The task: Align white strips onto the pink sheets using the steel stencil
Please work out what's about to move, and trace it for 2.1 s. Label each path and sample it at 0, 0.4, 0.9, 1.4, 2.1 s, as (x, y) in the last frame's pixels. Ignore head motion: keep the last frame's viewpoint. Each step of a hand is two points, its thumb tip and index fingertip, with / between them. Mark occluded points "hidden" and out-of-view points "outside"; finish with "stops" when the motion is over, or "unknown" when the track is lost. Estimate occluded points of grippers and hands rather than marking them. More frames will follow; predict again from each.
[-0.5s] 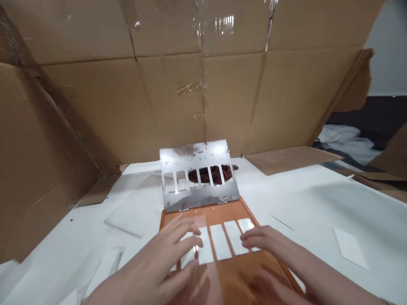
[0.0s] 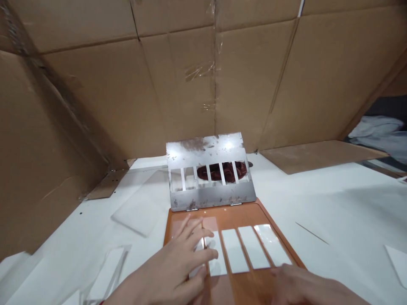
left hand: (203, 269)/(217, 269) (195, 278)/(216, 275) (193, 281)/(217, 246) outside/(222, 292) (204, 300)/(224, 286)

